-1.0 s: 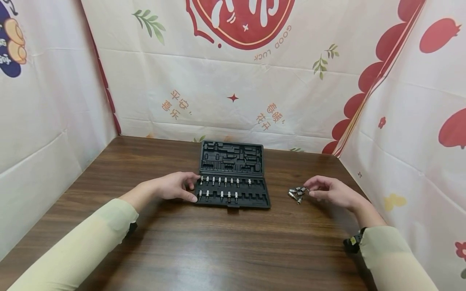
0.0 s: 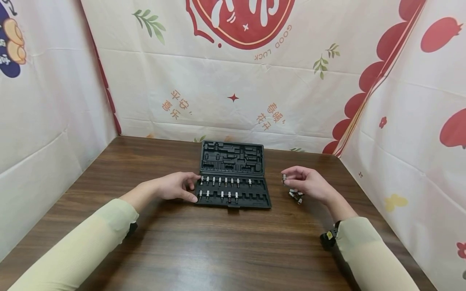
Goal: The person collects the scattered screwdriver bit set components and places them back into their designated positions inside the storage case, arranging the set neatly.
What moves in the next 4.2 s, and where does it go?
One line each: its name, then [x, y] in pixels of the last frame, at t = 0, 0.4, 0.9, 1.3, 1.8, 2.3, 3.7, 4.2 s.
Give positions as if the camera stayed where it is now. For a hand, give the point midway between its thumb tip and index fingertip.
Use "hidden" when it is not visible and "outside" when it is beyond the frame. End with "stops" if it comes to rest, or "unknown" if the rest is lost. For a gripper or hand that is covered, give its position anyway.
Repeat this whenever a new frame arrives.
silver screwdriver bit socket: [284, 179] [271, 178] [258, 178] [251, 178] [246, 180] stops
right hand: [291, 177] [278, 177] [264, 177] [258, 176] [253, 179] [251, 180] [251, 177] [250, 176]

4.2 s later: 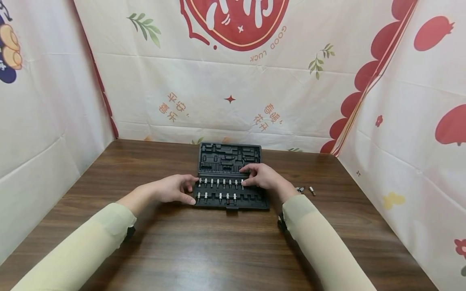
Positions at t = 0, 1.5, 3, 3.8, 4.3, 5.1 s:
right hand: [248, 177] [248, 177] [248, 177] [259, 174] [295, 172] [320, 183]

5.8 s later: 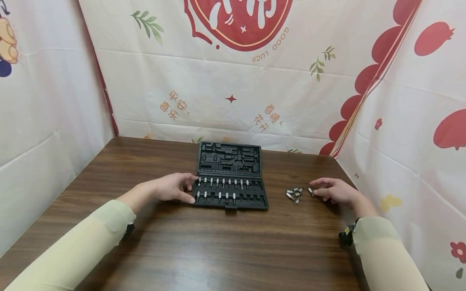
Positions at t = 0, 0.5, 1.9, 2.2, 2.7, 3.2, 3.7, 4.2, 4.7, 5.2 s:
silver screwdriver bit socket: [311, 192] [310, 191] [313, 183] [304, 182] [292, 175] [279, 176] [267, 177] [259, 178] [255, 182] [254, 182]
right hand: [319, 189] [316, 191] [318, 184] [312, 181] [300, 175] [286, 176] [275, 176] [266, 178] [262, 183] [261, 183]

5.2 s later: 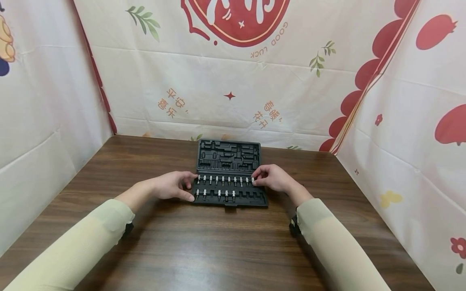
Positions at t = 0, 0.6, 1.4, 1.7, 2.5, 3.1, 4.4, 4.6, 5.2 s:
right hand: [261, 181] [261, 175] [259, 175] [259, 175] [259, 175] [277, 172] [310, 189] [311, 189] [315, 188]

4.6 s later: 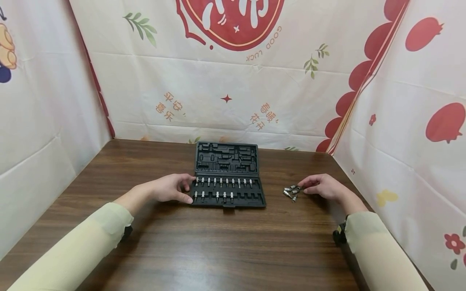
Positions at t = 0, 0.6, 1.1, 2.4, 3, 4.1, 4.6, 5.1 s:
silver screwdriver bit socket: [300, 189] [304, 188] [295, 179] [269, 176] [261, 176] [256, 182] stops
right hand: [308, 189] [312, 188] [301, 177] [277, 174] [268, 175] [263, 181] stops

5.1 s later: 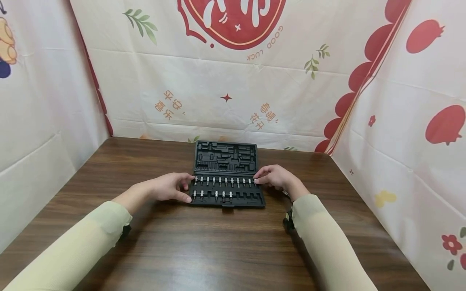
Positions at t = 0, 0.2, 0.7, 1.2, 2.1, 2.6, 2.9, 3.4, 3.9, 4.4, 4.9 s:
right hand: [262, 180] [262, 180] [262, 179] [261, 178] [260, 176] [260, 175] [261, 175] [260, 175] [271, 178] [293, 191] [301, 198]

